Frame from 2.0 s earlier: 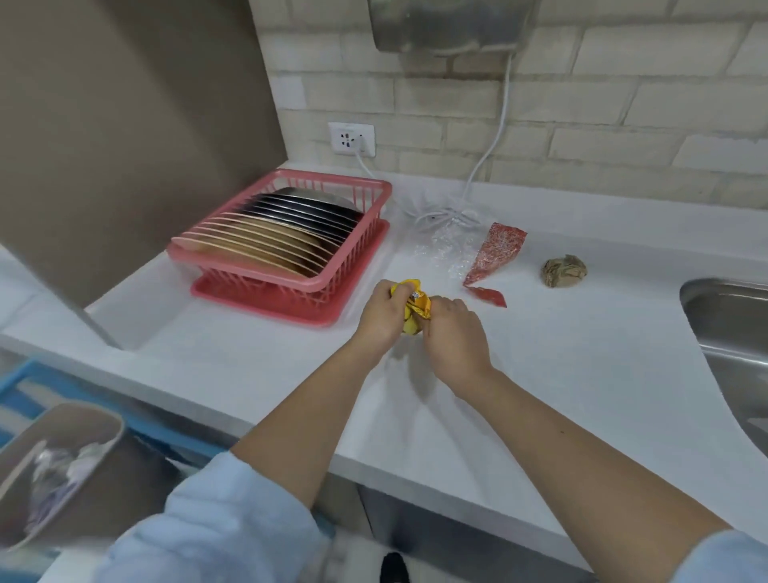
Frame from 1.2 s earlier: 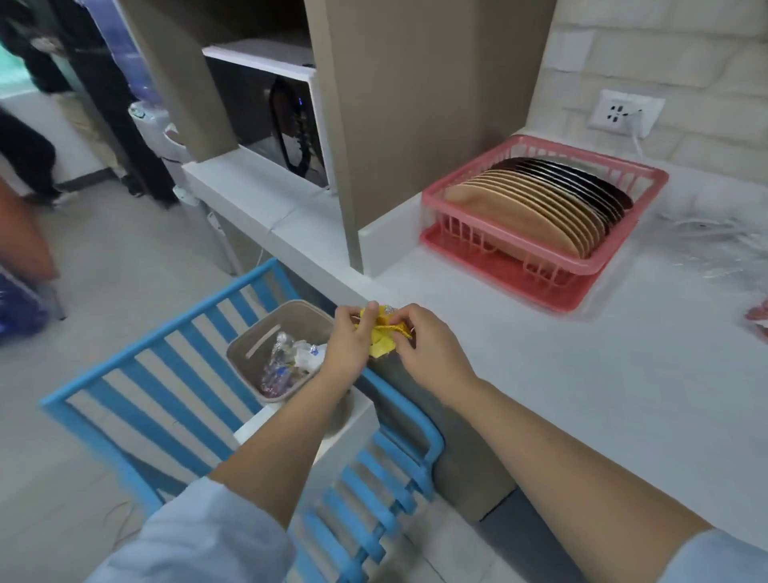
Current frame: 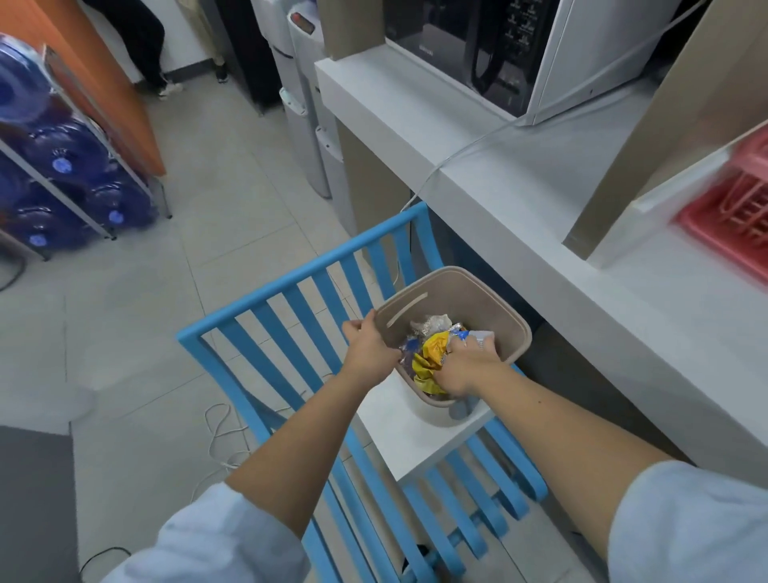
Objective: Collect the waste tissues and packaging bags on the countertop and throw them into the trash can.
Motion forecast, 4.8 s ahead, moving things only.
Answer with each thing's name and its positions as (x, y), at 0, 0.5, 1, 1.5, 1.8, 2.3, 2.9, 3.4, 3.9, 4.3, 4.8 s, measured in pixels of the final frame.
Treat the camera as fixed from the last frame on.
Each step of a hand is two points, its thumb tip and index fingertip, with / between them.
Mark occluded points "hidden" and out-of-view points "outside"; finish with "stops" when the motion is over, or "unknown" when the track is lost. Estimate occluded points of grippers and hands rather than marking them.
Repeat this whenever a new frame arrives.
left hand: (398, 351)/(377, 311) (402, 339)/(392, 313) (649, 313)/(637, 295) outside outside outside outside outside outside outside outside
right hand: (446, 370)/(449, 362) (460, 363)/(445, 360) (732, 370)/(693, 347) outside outside outside outside outside outside outside outside

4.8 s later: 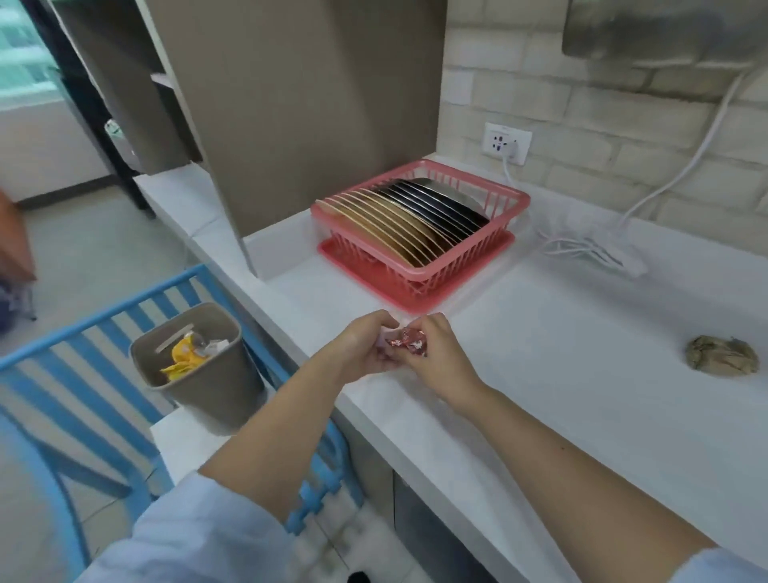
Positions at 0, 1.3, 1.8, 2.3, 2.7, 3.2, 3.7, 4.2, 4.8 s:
red and clear plastic bag: (406, 343) (181, 345) (184, 372) (181, 356) (176, 320) stops
crumpled brown paper ball: (721, 356) (721, 356) (721, 356) (721, 356) (721, 356) (721, 356) (721, 356) (721, 356) (691, 354)
left hand: (397, 327)/(402, 337) (143, 368)/(125, 349) (146, 374)/(128, 349) (143, 360)/(126, 347) (149, 329)/(151, 313) (324, 318)/(328, 302) (514, 360)/(516, 340) (607, 339)/(607, 328) (620, 325)/(622, 320)
right hand: (386, 350)/(402, 334) (173, 349)/(183, 339) (170, 379)/(185, 386) (179, 356)/(178, 362) (202, 331)/(197, 317) (353, 347)/(355, 322) (556, 402)/(557, 374) (680, 375)/(681, 352) (699, 363)/(699, 348)

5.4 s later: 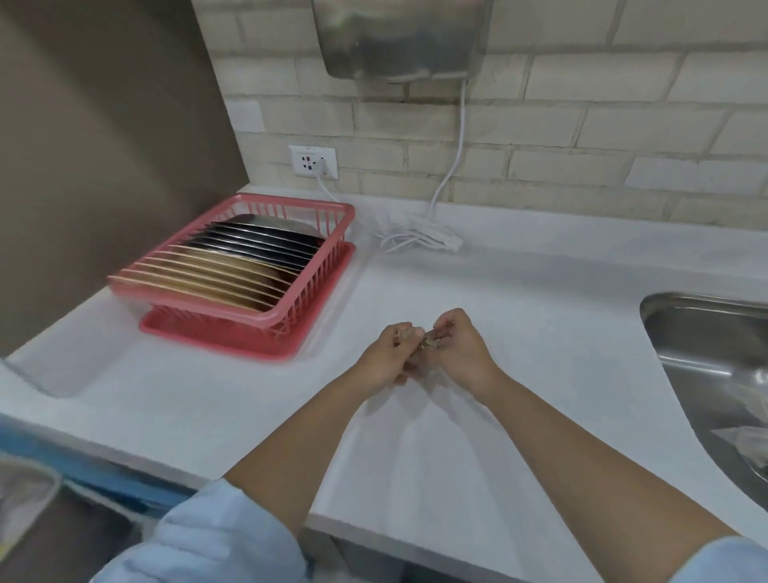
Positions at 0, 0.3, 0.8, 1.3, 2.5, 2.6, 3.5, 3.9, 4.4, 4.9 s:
crumpled brown paper ball: (430, 343) (321, 391) (98, 438) outside outside outside outside stops
left hand: (423, 327)/(423, 340) (313, 375)/(315, 395) (68, 423)/(93, 418) outside outside outside outside outside outside outside
right hand: (413, 350)/(434, 330) (305, 405)/(326, 384) (84, 442)/(97, 420) outside outside outside outside outside outside outside

